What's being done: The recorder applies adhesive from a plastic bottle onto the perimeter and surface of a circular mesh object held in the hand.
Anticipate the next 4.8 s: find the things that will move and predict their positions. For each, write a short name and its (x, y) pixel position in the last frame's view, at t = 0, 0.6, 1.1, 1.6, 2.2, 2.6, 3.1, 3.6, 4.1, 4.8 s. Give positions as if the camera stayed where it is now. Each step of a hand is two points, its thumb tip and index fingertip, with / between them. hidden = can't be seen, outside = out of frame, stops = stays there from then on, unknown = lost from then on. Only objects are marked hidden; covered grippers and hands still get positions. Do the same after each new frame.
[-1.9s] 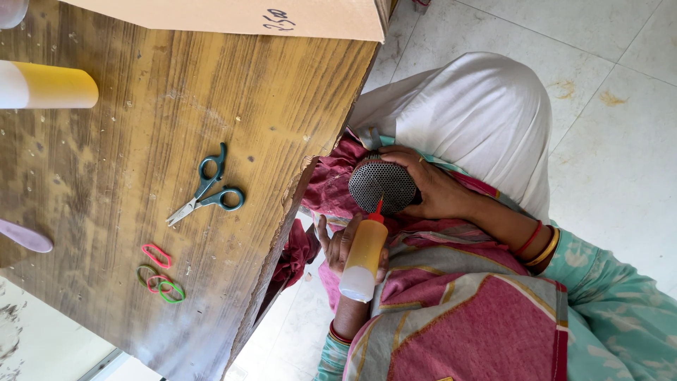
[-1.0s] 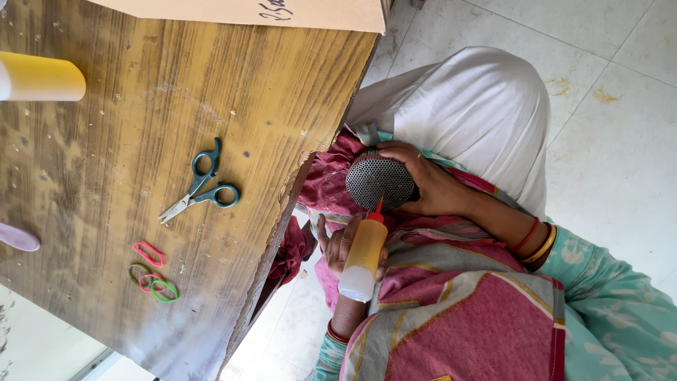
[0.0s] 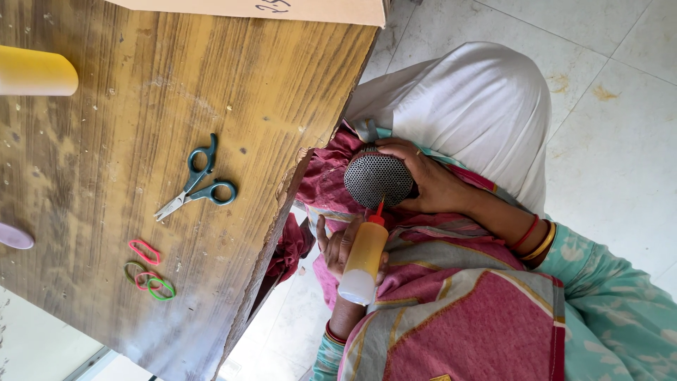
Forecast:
glue squeeze bottle with red nozzle: (364, 259) (367, 261) (367, 262) (368, 264) (369, 265) (371, 266) (342, 243) (343, 230) (346, 231) (348, 236)
left hand: (387, 250)/(358, 217) (389, 252)/(360, 220) (390, 253)/(361, 222) (391, 254)/(362, 223) (391, 255)/(362, 225) (394, 254)/(364, 226) (367, 234)/(346, 208) (364, 216)/(340, 197) (366, 217)/(344, 200) (368, 222)/(345, 203)

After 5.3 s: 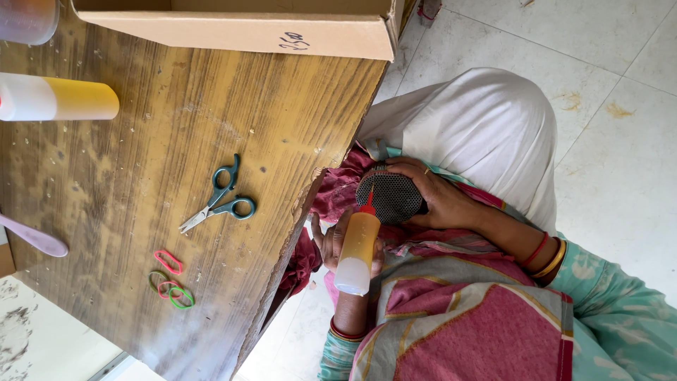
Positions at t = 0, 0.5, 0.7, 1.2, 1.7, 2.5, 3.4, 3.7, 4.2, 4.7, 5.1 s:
glue squeeze bottle with red nozzle: (358, 249) (359, 251) (361, 250) (361, 250) (362, 251) (363, 255) (366, 258) (366, 260) (368, 261) stops
left hand: (379, 238)/(356, 217) (380, 238)/(358, 219) (381, 237)/(358, 218) (380, 237)/(359, 219) (381, 238)/(361, 221) (382, 243)/(363, 225) (387, 246)/(367, 228) (387, 251)/(364, 229) stops

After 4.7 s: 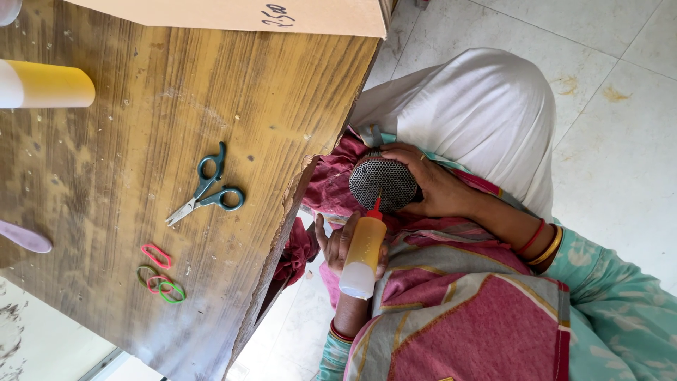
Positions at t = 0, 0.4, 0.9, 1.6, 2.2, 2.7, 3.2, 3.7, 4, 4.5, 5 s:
glue squeeze bottle with red nozzle: (364, 254) (364, 256) (366, 256) (367, 257) (369, 263) (363, 260) (368, 255) (357, 251) (368, 263) (375, 263) (377, 263)
left hand: (384, 241)/(362, 220) (385, 245)/(362, 222) (387, 247)/(361, 219) (388, 249)/(360, 218) (390, 253)/(361, 222) (387, 249)/(358, 221) (388, 243)/(359, 216) (382, 239)/(361, 218) (393, 251)/(363, 223) (398, 250)/(367, 223) (400, 250)/(370, 226)

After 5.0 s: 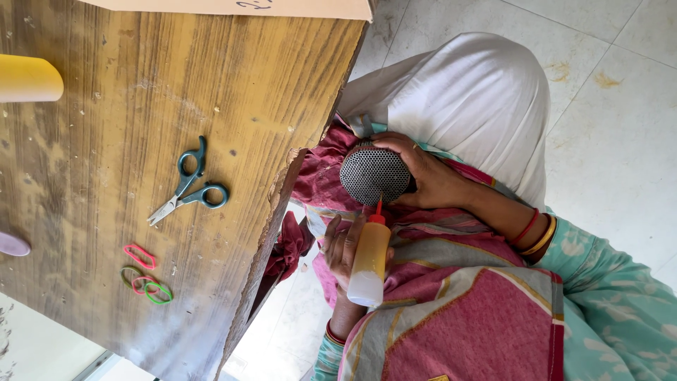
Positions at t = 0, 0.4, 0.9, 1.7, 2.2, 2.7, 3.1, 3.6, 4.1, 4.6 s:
glue squeeze bottle with red nozzle: (370, 259) (373, 262) (372, 263) (374, 266) (374, 268) (339, 240) (336, 226) (341, 230) (343, 233) (345, 234)
left hand: (393, 246)/(362, 222) (396, 248)/(363, 221) (396, 248)/(363, 222) (397, 252)/(366, 226) (398, 254)/(366, 224) (364, 227)/(338, 205) (358, 209)/(334, 193) (361, 213)/(332, 191) (363, 215)/(336, 195) (365, 216)/(341, 198)

